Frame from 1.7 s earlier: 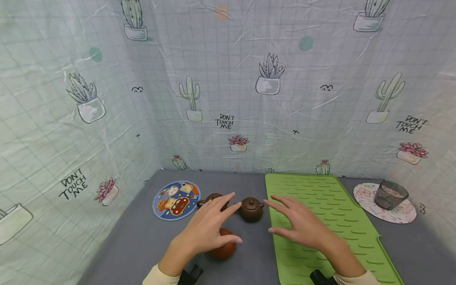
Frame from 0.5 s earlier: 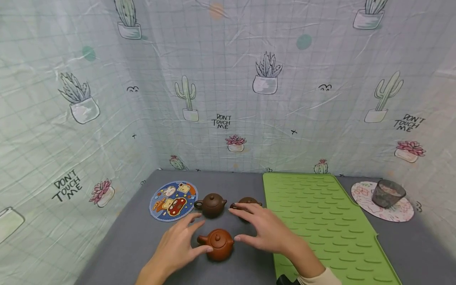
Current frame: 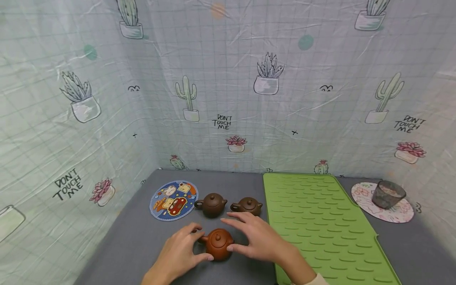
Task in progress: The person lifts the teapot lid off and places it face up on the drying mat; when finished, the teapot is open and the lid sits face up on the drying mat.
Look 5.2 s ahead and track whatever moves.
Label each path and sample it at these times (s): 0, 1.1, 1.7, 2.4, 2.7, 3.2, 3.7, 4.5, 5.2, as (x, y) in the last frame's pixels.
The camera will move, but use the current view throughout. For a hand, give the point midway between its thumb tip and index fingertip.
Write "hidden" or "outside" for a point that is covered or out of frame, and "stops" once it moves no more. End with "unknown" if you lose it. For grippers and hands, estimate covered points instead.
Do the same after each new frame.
red-brown clay teapot lid: (219, 237) (219, 237) (219, 237) (219, 237) (219, 238) (221, 236) (224, 235) (243, 227) (267, 233)
right hand: (222, 234) (212, 252) (214, 255) (214, 252) (214, 251) (217, 247) (222, 244) (239, 232) (264, 237)

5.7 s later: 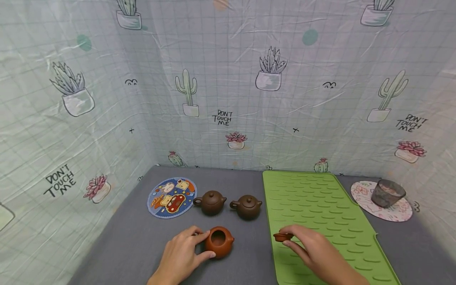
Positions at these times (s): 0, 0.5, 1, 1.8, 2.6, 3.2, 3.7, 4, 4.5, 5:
red-brown clay teapot lid: (283, 237) (290, 244) (289, 253) stops
left hand: (212, 246) (212, 246) (212, 245) (212, 246) (212, 245) (212, 246) (212, 245) (214, 240) (226, 229) (238, 214)
right hand: (279, 240) (285, 249) (283, 256) (282, 254) stops

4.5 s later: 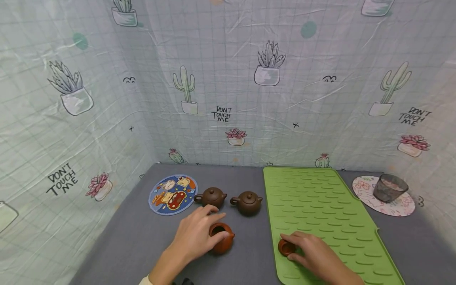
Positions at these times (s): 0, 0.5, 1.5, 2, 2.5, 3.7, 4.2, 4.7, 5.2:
left hand: (226, 226) (237, 211) (245, 206) stops

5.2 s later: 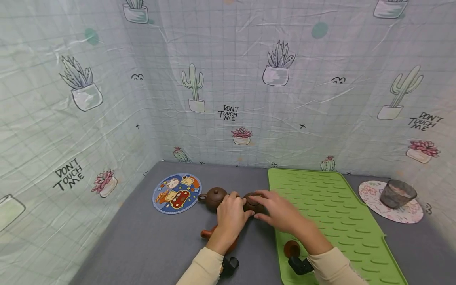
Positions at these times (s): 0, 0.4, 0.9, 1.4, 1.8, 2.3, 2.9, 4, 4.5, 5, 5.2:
dark brown teapot lid: (253, 198) (253, 198) (253, 198) (254, 198) (254, 199) (259, 196) (273, 193) (285, 216) stops
right hand: (251, 208) (252, 212) (251, 211) (252, 208) (252, 206) (256, 201) (270, 197) (282, 216) stops

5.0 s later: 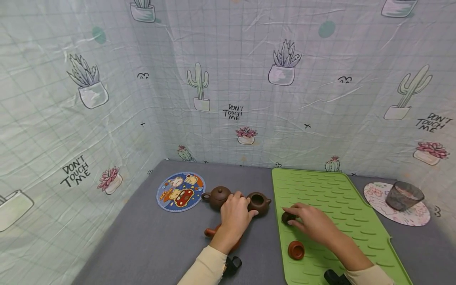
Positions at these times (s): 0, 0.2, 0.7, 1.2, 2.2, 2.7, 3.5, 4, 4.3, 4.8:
left hand: (253, 207) (253, 207) (253, 207) (253, 207) (253, 210) (244, 198) (216, 195) (215, 197) stops

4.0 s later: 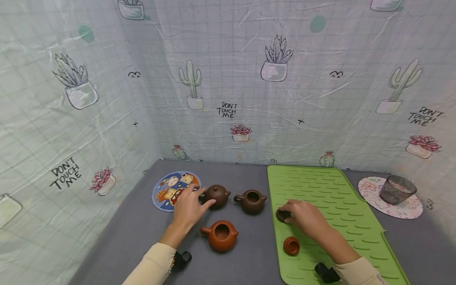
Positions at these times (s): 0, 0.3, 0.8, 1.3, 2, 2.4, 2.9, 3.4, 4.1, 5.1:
right hand: (282, 217) (282, 218) (282, 217) (281, 217) (279, 218) (256, 199) (219, 196) (214, 205) (215, 205) (213, 201)

